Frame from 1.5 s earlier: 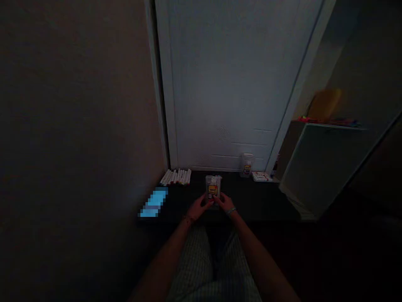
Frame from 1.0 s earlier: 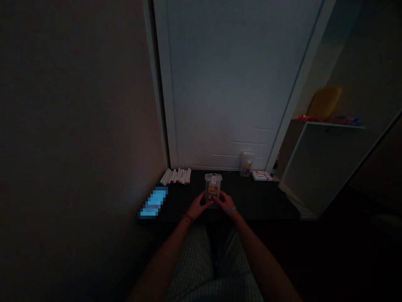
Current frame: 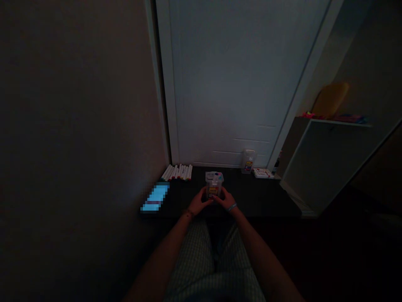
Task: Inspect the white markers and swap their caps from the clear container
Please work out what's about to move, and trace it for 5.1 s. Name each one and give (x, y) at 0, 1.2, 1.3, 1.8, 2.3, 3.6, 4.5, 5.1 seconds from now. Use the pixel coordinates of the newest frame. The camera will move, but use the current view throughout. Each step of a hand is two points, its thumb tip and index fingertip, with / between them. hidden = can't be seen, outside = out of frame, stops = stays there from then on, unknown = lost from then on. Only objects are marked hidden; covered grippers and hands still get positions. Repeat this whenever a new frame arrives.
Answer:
left hand: (213, 200)/(211, 188) (213, 202)/(211, 191) (214, 202)/(211, 191) (213, 202)/(211, 191) (214, 202)/(211, 191) (213, 202)/(211, 191) (201, 198)/(208, 190) (199, 182)/(199, 178)

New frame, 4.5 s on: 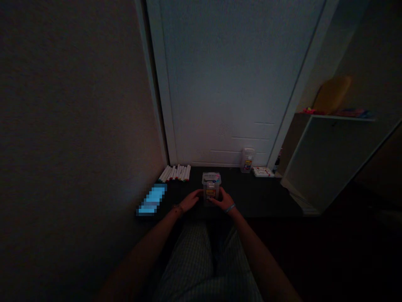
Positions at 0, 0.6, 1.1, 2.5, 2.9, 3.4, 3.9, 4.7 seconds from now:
white marker with yellow ends: hidden hidden hidden (206, 169) (210, 174) (209, 173) (210, 178) (211, 181)
left hand: (198, 199)/(205, 191) (196, 183)/(197, 179) (189, 174)/(186, 174) (198, 179)/(203, 188) (200, 181)/(208, 181) (195, 177)/(195, 175) (197, 177)/(198, 177) (199, 180)/(200, 181)
right hand: (211, 201)/(214, 191) (209, 201)/(213, 190) (210, 202)/(213, 189) (231, 171)/(236, 160) (224, 162)/(219, 157) (227, 168)/(226, 167) (226, 179)/(225, 180) (227, 180)/(225, 180)

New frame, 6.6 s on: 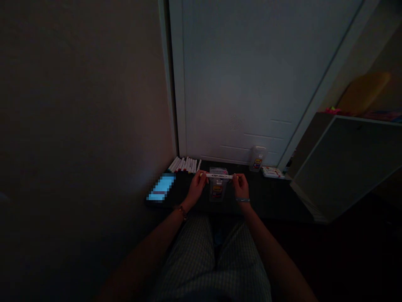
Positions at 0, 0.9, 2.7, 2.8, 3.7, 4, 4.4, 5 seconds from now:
clear plastic marker container: (218, 186) (218, 186) (218, 186) (218, 186) (220, 164) stops
white marker with yellow ends: (219, 176) (219, 178) (231, 181) (225, 167) (230, 165) (230, 167) (243, 165) (220, 173)
left hand: (206, 174)/(209, 176) (205, 173)/(210, 175) (234, 180)/(234, 174) unknown
right hand: (235, 176)/(234, 178) (237, 172)/(236, 184) (226, 181)/(228, 170) (226, 176)/(226, 170) (222, 168)/(225, 161) (222, 169)/(226, 160) (239, 165)/(237, 163) (221, 171)/(215, 174)

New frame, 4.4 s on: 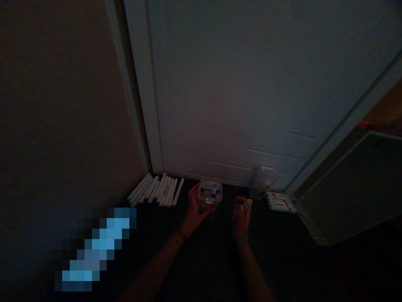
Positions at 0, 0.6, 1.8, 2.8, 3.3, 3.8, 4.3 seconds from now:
white marker with yellow ends: (246, 206) (209, 227) (192, 232) (207, 233) (214, 235) (229, 237) (229, 214)
left hand: (213, 209)/(200, 188) (207, 259)/(202, 243) (186, 222)/(190, 211) (206, 236)/(210, 231) (213, 241)/(210, 224) (204, 225)/(208, 226) (201, 220)/(188, 207)
right hand: (240, 207)/(237, 200) (211, 225)/(201, 225) (196, 251)/(193, 239) (202, 240)/(196, 231) (203, 239)/(199, 237) (208, 235)/(209, 233) (244, 211)/(239, 214)

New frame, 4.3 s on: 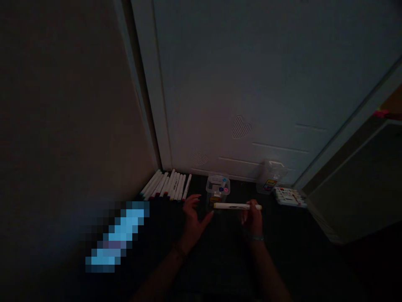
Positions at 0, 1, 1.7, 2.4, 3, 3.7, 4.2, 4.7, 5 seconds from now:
clear plastic marker container: (217, 190) (224, 204) (225, 205) (221, 205) (223, 206) stops
white marker with yellow ends: (237, 206) (252, 202) (232, 204) hidden hidden (222, 187) stops
white marker with red ends: (187, 187) (187, 187) (187, 187) (187, 187) (187, 187) (187, 187) (187, 187) (190, 186) (197, 190)
left hand: (210, 211)/(198, 199) (215, 227)/(216, 207) (216, 228)/(214, 207) (217, 228)/(216, 207) (217, 229)/(215, 207) (203, 204)/(205, 195) (191, 196)/(191, 188) (190, 197)/(193, 189) (190, 197)/(190, 191)
right hand: (252, 203)/(247, 206) (278, 197)/(268, 196) (244, 193)/(253, 176) (225, 203)/(220, 189) (236, 206)/(233, 193) (239, 206)/(232, 196) (240, 204)/(229, 197) unknown

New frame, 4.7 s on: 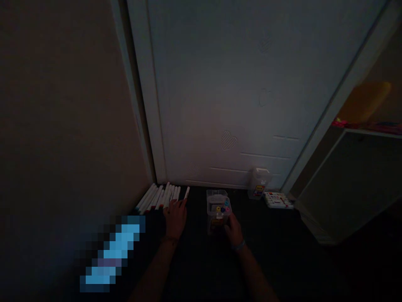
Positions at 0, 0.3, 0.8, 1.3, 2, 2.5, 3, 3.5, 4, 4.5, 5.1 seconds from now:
clear plastic marker container: (218, 210) (218, 210) (216, 195) stops
white marker with red ends: (185, 197) (192, 200) (186, 192) (196, 216) (211, 219) (214, 217) stops
left hand: (185, 208)/(189, 200) (185, 208)/(186, 202) (177, 204)/(181, 203) (177, 207)/(182, 213) (196, 209)/(201, 216) (198, 213)/(200, 215) (197, 211)/(199, 212) (198, 212)/(200, 213) (198, 212)/(200, 216) (196, 210)/(199, 211) (198, 211)/(202, 212)

